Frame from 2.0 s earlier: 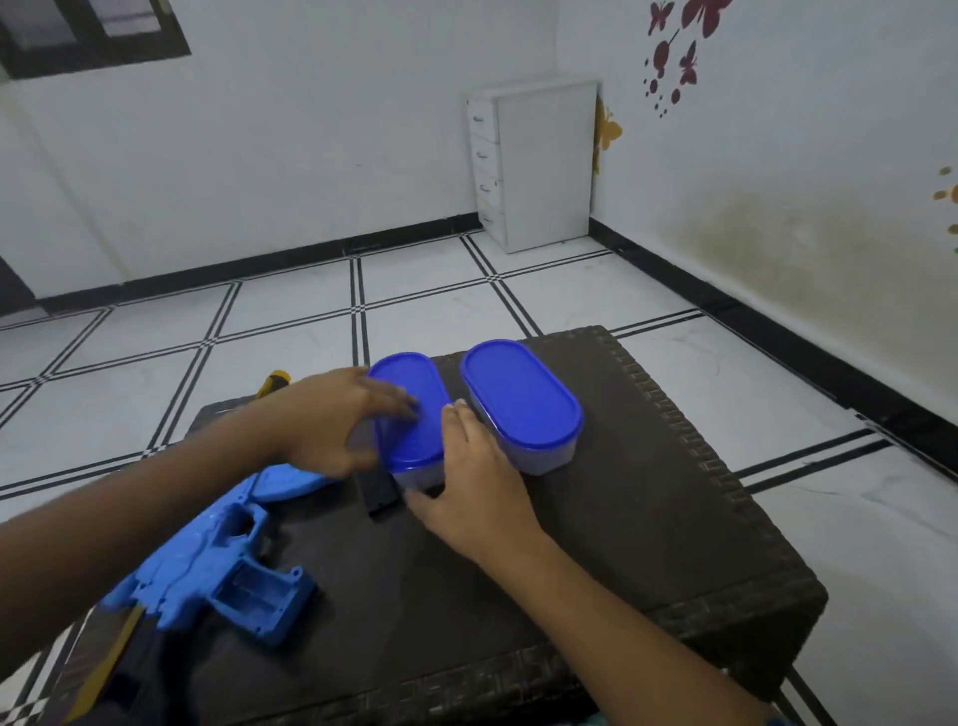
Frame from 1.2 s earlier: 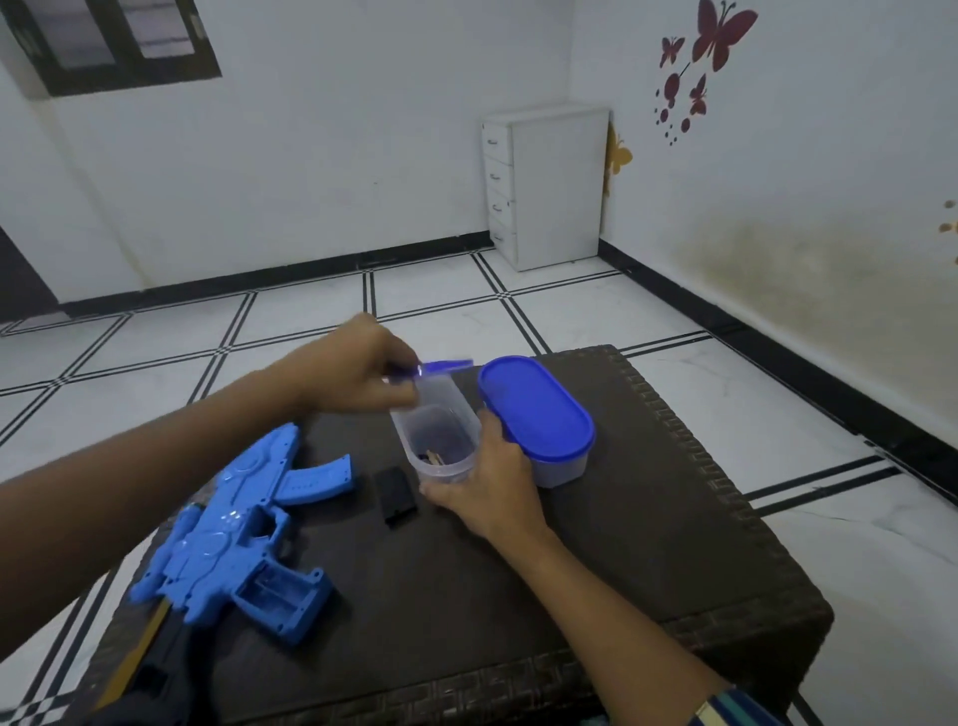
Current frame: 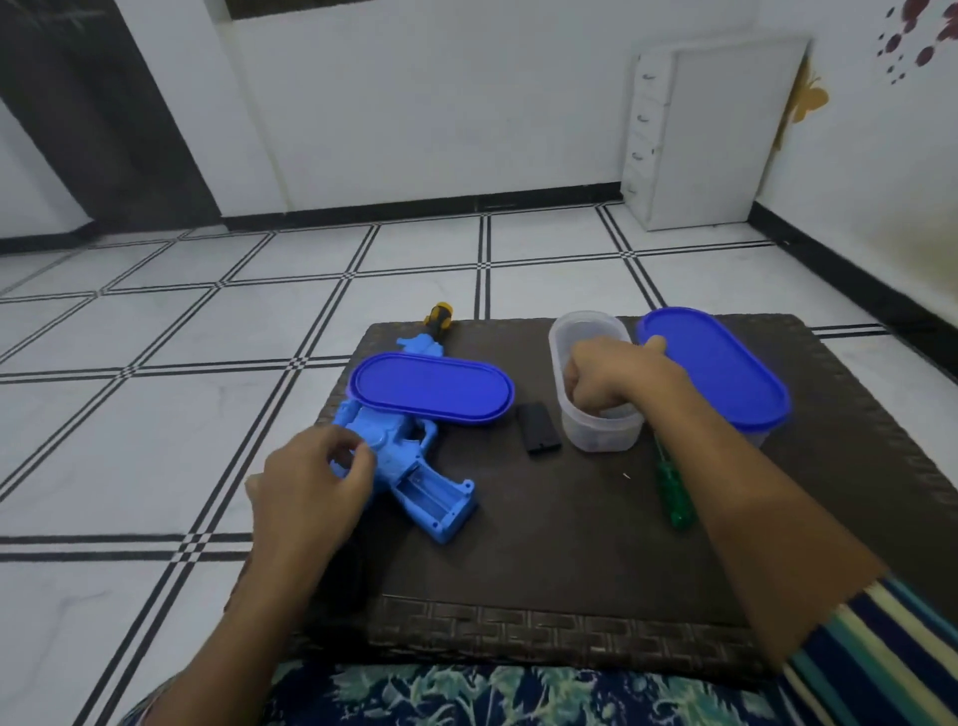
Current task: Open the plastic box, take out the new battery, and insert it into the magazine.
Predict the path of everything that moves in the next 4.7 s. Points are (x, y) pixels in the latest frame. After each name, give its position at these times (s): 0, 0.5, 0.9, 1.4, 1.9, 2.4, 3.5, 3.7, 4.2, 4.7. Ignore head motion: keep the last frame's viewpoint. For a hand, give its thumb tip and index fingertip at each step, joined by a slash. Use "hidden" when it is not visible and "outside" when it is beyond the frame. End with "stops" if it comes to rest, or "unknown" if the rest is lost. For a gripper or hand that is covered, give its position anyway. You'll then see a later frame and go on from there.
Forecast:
AA battery: hidden (575, 376) (522, 420) (454, 481) (412, 495) hidden hidden hidden hidden hidden
AA battery: hidden hidden hidden hidden hidden hidden (591, 375) (517, 371) (445, 413) (435, 459)
left hand: (365, 444)/(370, 451) (375, 459)/(378, 452) (402, 479)/(404, 453) (399, 475)/(409, 448) (390, 474)/(405, 446) (386, 470)/(403, 447) (391, 459)/(407, 448) stops
right hand: (597, 393)/(577, 401) (573, 363)/(583, 344) (518, 404)/(512, 385) (455, 486)/(450, 472) (433, 502)/(416, 499) (408, 445)/(436, 449) (582, 356)/(577, 357) (512, 352)/(512, 341) (435, 423)/(448, 394) (402, 469)/(428, 442)

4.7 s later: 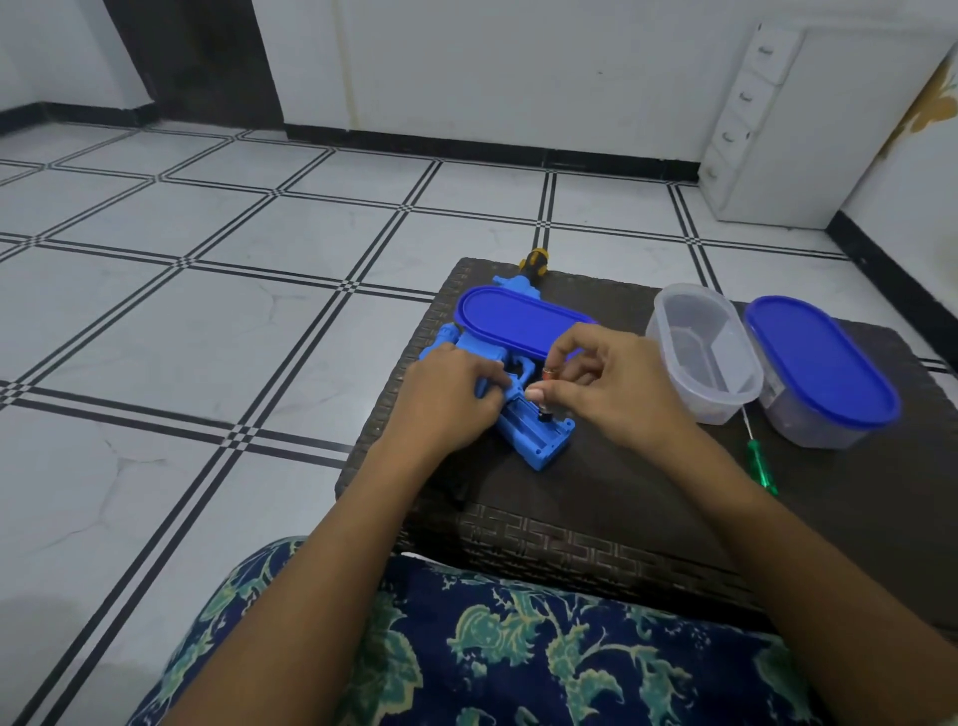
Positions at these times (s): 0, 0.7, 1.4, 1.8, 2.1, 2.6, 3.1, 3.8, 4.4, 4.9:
clear plastic box: (705, 353) (705, 353) (705, 353) (705, 353) (719, 374) stops
AA battery: (545, 395) (527, 410) (508, 425) (521, 429) stops
AA battery: hidden hidden hidden hidden hidden (729, 344) (600, 362) (550, 424) (535, 419) (530, 422)
right hand: (525, 396)/(552, 376) (507, 417)/(508, 412) (507, 440)/(516, 419) (723, 377)/(710, 369) (719, 389)/(709, 395) (729, 316)/(731, 319) (592, 338)/(591, 342) (560, 429)/(549, 413) (545, 424)/(555, 422) (526, 429)/(553, 396)

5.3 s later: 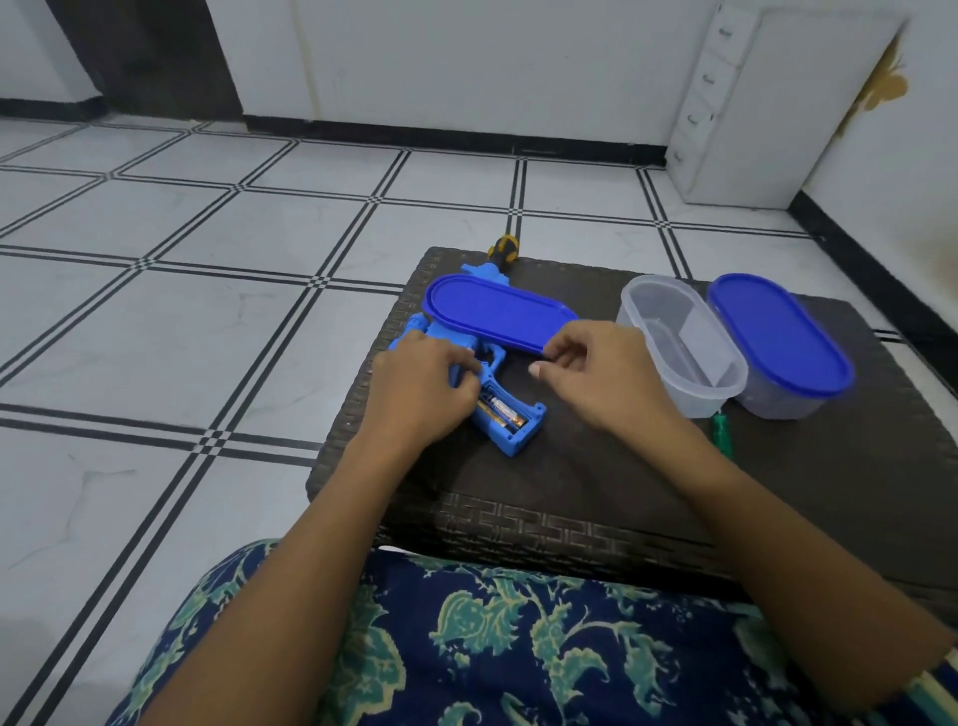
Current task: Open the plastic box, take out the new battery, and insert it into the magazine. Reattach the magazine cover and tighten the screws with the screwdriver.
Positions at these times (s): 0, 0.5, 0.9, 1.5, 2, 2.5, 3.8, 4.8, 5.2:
blue oval lid: (501, 313) (509, 268) (669, 266) (711, 325) (688, 325) (680, 330) (663, 308) (683, 314) (683, 314)
clear plastic box: (683, 344) (683, 344) (683, 344) (683, 344) (683, 344) (727, 388) (705, 348) stops
left hand: (472, 370)/(481, 364) (481, 350)/(483, 346) (640, 306)/(621, 275) (708, 338)/(685, 314) (674, 345)/(660, 324) (674, 360)/(651, 356) (637, 280)/(641, 312) (519, 403)/(524, 397) (513, 405)/(519, 388)
right hand: (536, 366)/(546, 357) (561, 318)/(568, 323) (715, 308)/(705, 325) (785, 346)/(800, 356) (739, 336)/(759, 359) (725, 341)/(755, 342) (642, 324)/(680, 272) (630, 348)/(633, 332) (578, 372)/(596, 364)

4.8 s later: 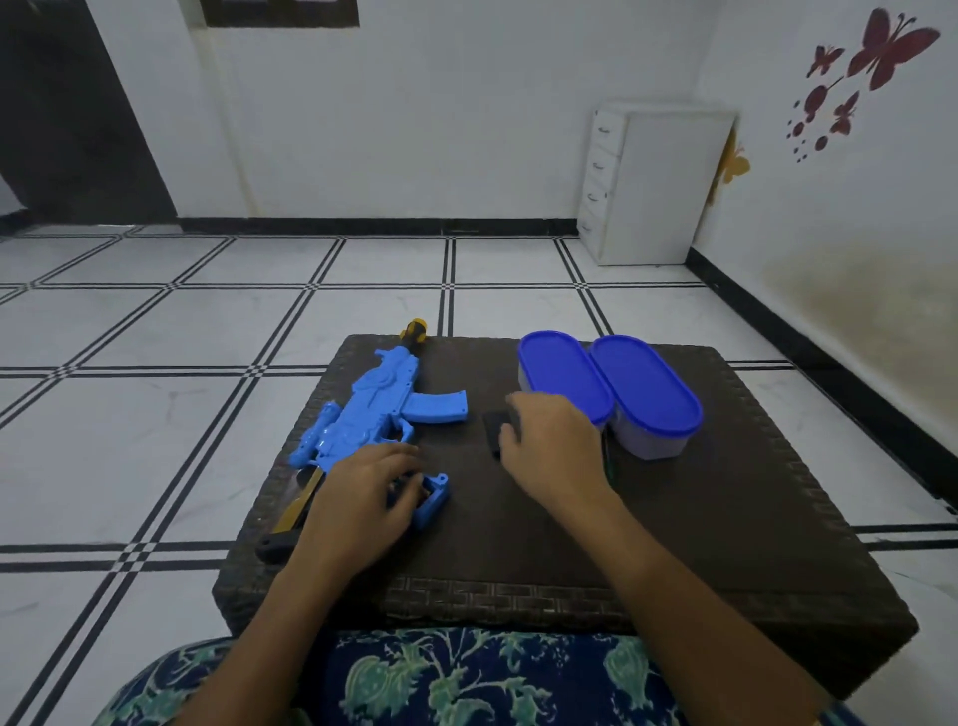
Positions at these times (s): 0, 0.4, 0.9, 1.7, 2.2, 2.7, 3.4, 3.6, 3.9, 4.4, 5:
black battery cover: (497, 430) (491, 425) (467, 435) (422, 493) (417, 488) (411, 483) (411, 482) (411, 482) (421, 493) stops
tiny metal screw: (572, 473) (572, 473) (572, 473) (572, 473) (572, 473) (572, 473) (572, 473) (572, 473) (571, 473) (571, 473) (505, 484)
left hand: (417, 478)/(423, 471) (412, 480)/(419, 463) (387, 469)/(399, 456) (401, 488)/(395, 443) (441, 513)/(406, 437) (436, 511)/(411, 443) (431, 502)/(408, 436) (433, 503)/(410, 438) (414, 474)/(410, 442) (401, 459)/(412, 444) (403, 460)/(414, 445)
right hand: (510, 414)/(514, 399) (475, 440)/(493, 430) (464, 449)/(475, 413) (416, 512)/(410, 481) (446, 506)/(428, 455) (439, 493)/(425, 468) (437, 502)/(423, 463) (439, 501)/(430, 462) (504, 481)/(509, 472) (569, 464)/(580, 471) (566, 464)/(575, 473)

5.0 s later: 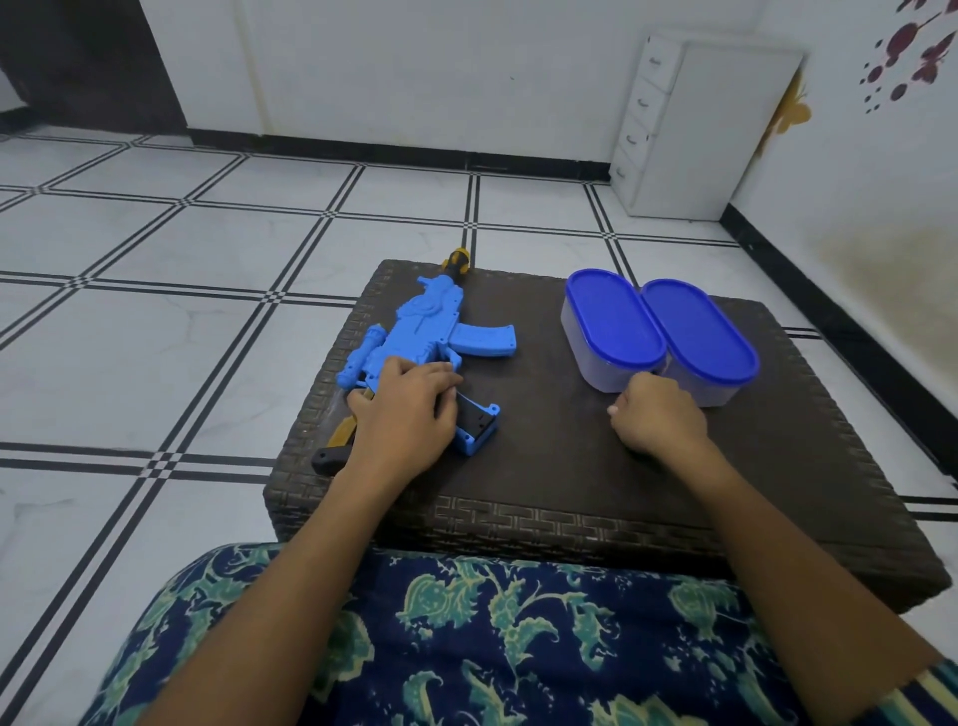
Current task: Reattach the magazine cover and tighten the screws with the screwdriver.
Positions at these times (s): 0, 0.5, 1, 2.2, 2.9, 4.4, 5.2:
green-handled screwdriver: (633, 413) (633, 413) (633, 413) (633, 413) (609, 434) (508, 356) (499, 356)
tiny metal screw: (554, 417) (489, 421) hidden hidden hidden hidden hidden
left hand: (453, 385)/(461, 372) (469, 401)/(465, 374) (472, 403)/(464, 372) (468, 403)/(463, 371) (466, 401)/(465, 377) (484, 427)/(484, 385) (483, 419)/(484, 394)
right hand: (612, 404)/(621, 414) (494, 417)/(489, 410) (485, 417)/(477, 409) (496, 415)/(478, 411) (625, 438)/(598, 428) (503, 338)/(517, 294) (517, 334)/(511, 287)

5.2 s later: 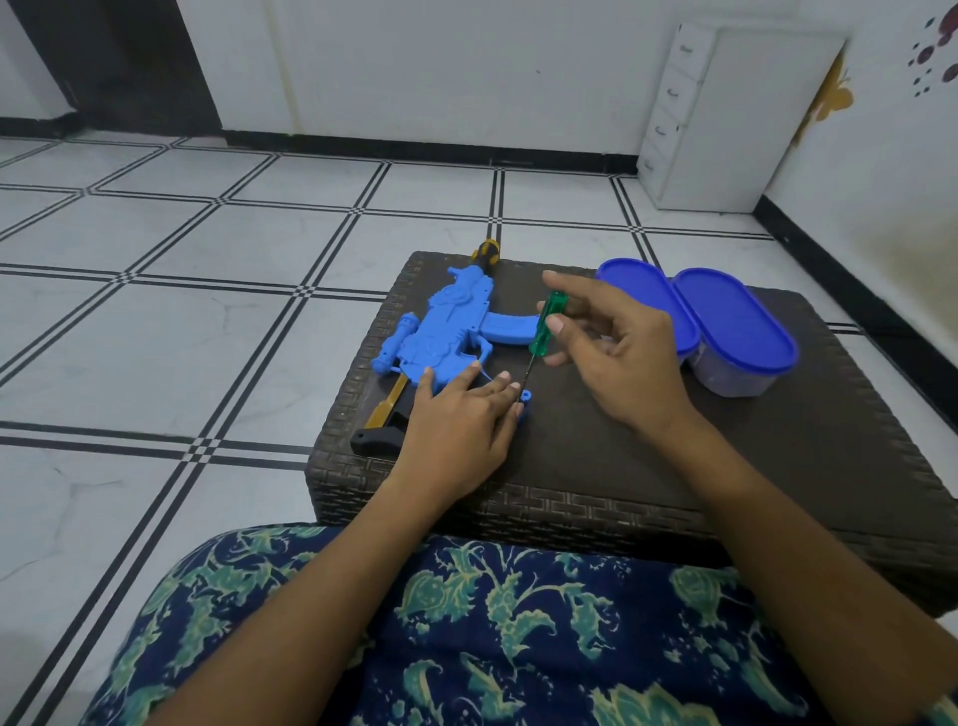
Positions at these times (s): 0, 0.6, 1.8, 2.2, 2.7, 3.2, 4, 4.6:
green-handled screwdriver: (545, 332) (541, 337) (545, 338) (547, 336) (550, 342) (591, 315) (557, 398) (563, 415)
left hand: (516, 404)/(517, 381) (518, 409)/(517, 384) (517, 410)/(518, 382) (518, 408)/(519, 380) (514, 430)/(509, 369) (515, 430)/(505, 365) (518, 427)/(506, 366) (552, 408)/(527, 390)
right hand: (552, 319)/(548, 273) (540, 324)/(541, 278) (542, 329)/(548, 267) (546, 330)/(542, 274) (538, 325)/(545, 283) (593, 281)/(611, 264) (559, 408)/(559, 394) (591, 373)/(599, 373)

